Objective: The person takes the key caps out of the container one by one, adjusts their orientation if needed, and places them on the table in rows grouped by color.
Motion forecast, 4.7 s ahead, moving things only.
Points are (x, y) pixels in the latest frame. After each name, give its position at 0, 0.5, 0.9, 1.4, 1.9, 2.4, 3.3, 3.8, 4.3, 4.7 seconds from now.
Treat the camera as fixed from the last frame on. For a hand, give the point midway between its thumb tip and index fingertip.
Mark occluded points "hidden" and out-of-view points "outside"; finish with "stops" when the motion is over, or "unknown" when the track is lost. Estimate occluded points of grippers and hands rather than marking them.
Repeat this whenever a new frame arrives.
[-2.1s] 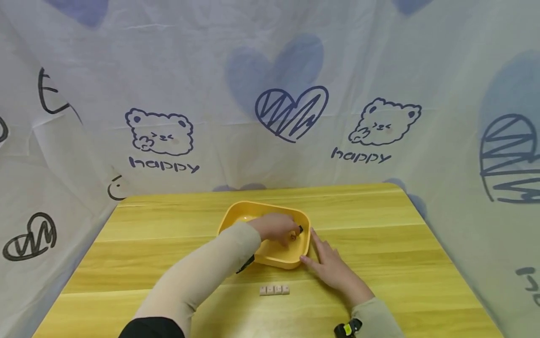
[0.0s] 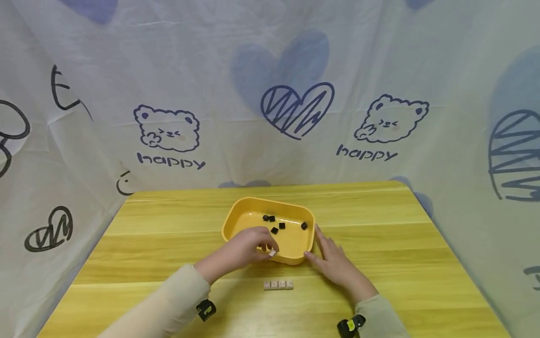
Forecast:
pale pink keycap: (273, 253) (263, 267) (257, 279) (258, 285) stops
left hand: (273, 250) (261, 264) (257, 276) (257, 281) (258, 280) (259, 280) (266, 246) (269, 231) (272, 229) (273, 227)

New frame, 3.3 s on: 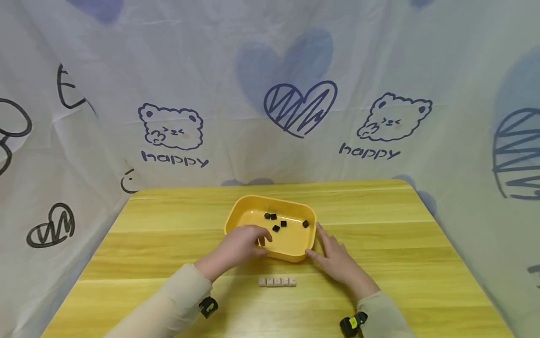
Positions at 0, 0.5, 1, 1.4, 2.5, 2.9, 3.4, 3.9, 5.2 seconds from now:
black keycap: (276, 228) (276, 228) (276, 228) (276, 227) (275, 229) (275, 230) (276, 236) (280, 241) (290, 281)
left hand: (269, 243) (272, 229) (274, 227) (276, 225) (275, 228) (277, 229) (276, 234) (279, 240) (286, 275)

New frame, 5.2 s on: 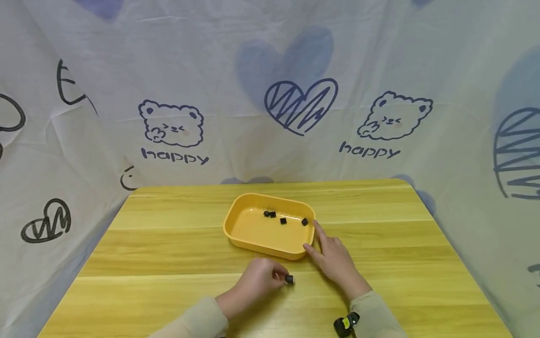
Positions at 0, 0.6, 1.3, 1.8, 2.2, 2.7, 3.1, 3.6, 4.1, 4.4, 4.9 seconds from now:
black keycap: (289, 279) (293, 289) (292, 289) (293, 288) stops
left hand: (285, 274) (289, 283) (289, 285) (288, 285) (291, 285) (291, 286) (289, 284) (289, 282) stops

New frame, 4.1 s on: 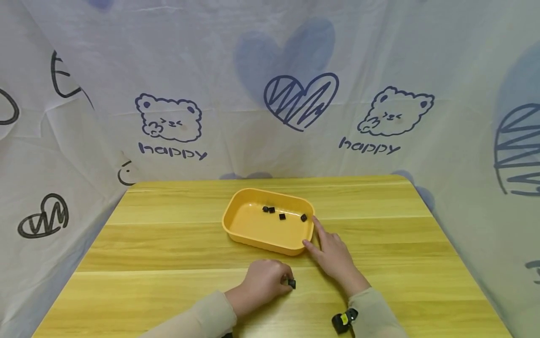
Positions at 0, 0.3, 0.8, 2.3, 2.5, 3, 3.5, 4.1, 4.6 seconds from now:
left hand: (289, 279) (291, 274) (290, 275) (293, 266) (289, 251) (280, 227) (283, 221) (279, 220) (277, 222)

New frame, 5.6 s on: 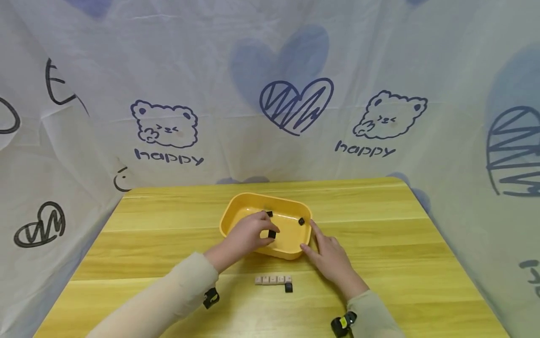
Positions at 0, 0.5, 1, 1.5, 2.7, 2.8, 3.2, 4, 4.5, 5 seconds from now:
black keycap: (272, 234) (273, 248) (270, 260) (276, 277) (278, 291) (278, 291) (275, 290) (273, 289) (278, 287) (280, 286)
left hand: (274, 234) (273, 244) (271, 257) (275, 272) (277, 286) (276, 286) (274, 285) (272, 284) (276, 281) (278, 282)

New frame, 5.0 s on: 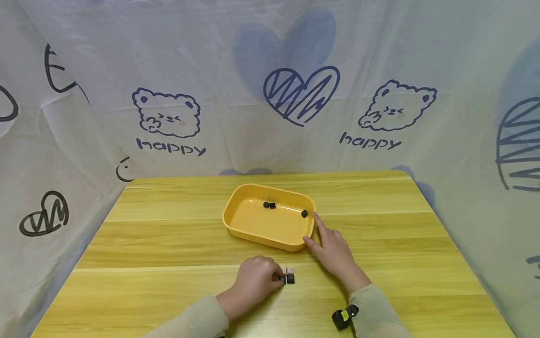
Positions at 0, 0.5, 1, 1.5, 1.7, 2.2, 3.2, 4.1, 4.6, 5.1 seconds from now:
black keycap: (267, 205) (267, 205) (267, 205) (267, 205) (267, 205) (267, 205) (262, 216) (264, 219) (273, 223) (272, 249)
left hand: (281, 274) (282, 273) (283, 263) (278, 231) (272, 219) (268, 209) (266, 217) (265, 217) (273, 223) (272, 246)

